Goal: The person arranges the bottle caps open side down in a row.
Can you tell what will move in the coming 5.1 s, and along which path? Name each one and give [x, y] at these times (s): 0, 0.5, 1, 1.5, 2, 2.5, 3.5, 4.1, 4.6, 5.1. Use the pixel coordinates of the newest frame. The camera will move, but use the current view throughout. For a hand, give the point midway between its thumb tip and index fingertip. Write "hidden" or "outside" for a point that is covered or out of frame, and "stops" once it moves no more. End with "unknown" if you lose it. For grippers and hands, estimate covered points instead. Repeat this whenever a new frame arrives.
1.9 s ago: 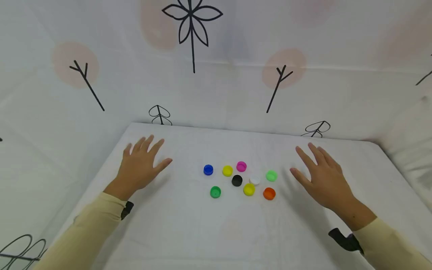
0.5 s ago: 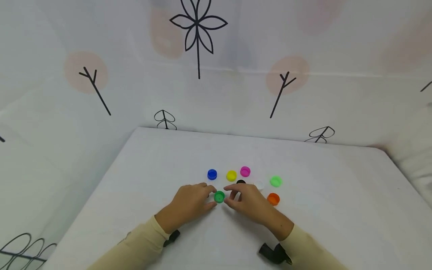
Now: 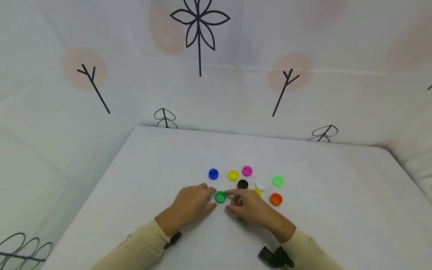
dark green bottle cap: [220, 197] [216, 202] [216, 201] [219, 195] [221, 193] [222, 191] [223, 188] stops
left hand: [221, 199] [221, 203] [222, 203] [224, 198] [226, 197] [225, 194] [226, 192] [227, 189] [228, 187] [229, 191]
right hand: [229, 203] [227, 207] [227, 205] [228, 198] [228, 197] [229, 194] [232, 190] stops

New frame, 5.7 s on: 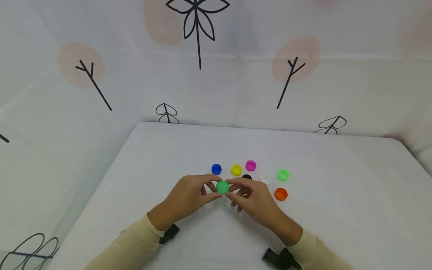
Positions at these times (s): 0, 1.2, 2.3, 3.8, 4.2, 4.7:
dark green bottle cap: [223, 187] [201, 204] stops
left hand: [228, 190] [205, 207] [207, 197] [219, 171] [222, 168] [222, 163]
right hand: [231, 190] [209, 208] [215, 197] [223, 173] [224, 168] [224, 165]

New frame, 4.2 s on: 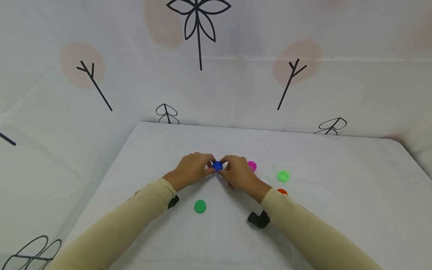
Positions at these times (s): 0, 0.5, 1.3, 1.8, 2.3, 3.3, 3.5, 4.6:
blue bottle cap: [217, 166] [219, 162] [218, 163] [218, 162] [219, 161] [217, 166] [215, 172] [212, 203]
left hand: [222, 169] [223, 164] [222, 166] [222, 165] [224, 165] [221, 170] [220, 176] [213, 205]
right hand: [224, 169] [225, 166] [225, 165] [225, 164] [226, 162] [222, 170] [221, 176] [219, 207]

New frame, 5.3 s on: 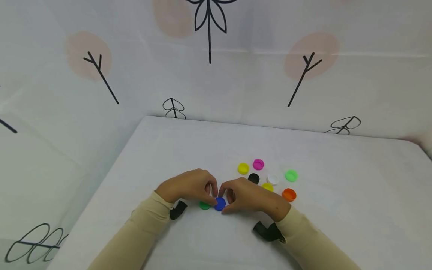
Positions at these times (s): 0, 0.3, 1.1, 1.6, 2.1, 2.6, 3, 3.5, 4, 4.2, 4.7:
black bottle cap: [254, 178] [254, 178] [254, 178] [252, 182] [252, 182] [252, 176] [252, 172] [251, 171] [251, 165] stops
left hand: [221, 202] [232, 185] [254, 182] [252, 185] [253, 187] [254, 180] [254, 175] [255, 173] [253, 168] stops
right hand: [227, 207] [238, 194] [262, 181] [260, 185] [260, 184] [259, 180] [258, 174] [257, 172] [259, 167] [259, 166] [261, 164]

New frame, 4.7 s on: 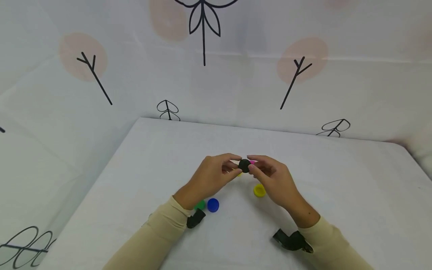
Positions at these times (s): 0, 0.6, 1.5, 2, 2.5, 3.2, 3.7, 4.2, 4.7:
black bottle cap: [244, 166] [243, 166] [232, 190] [229, 201] [228, 204] stops
left hand: [248, 167] [247, 170] [237, 194] [232, 204] [231, 209] [230, 209] [230, 210] [232, 208] [233, 181]
right hand: [254, 164] [250, 170] [239, 194] [237, 206] [236, 209] [235, 210] [235, 210] [236, 208] [250, 177]

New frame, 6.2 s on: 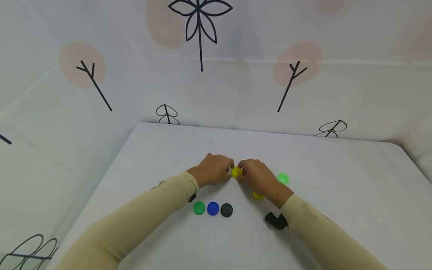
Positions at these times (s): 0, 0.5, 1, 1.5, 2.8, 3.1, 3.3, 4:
yellow bottle cap: [236, 173] [238, 165] [239, 161] [241, 160] [246, 173] [247, 181] [245, 189] [241, 208]
left hand: [238, 172] [240, 167] [241, 165] [244, 167] [251, 175] [251, 184] [249, 191] [243, 210]
right hand: [244, 174] [245, 169] [246, 162] [249, 161] [254, 176] [254, 185] [252, 193] [247, 213]

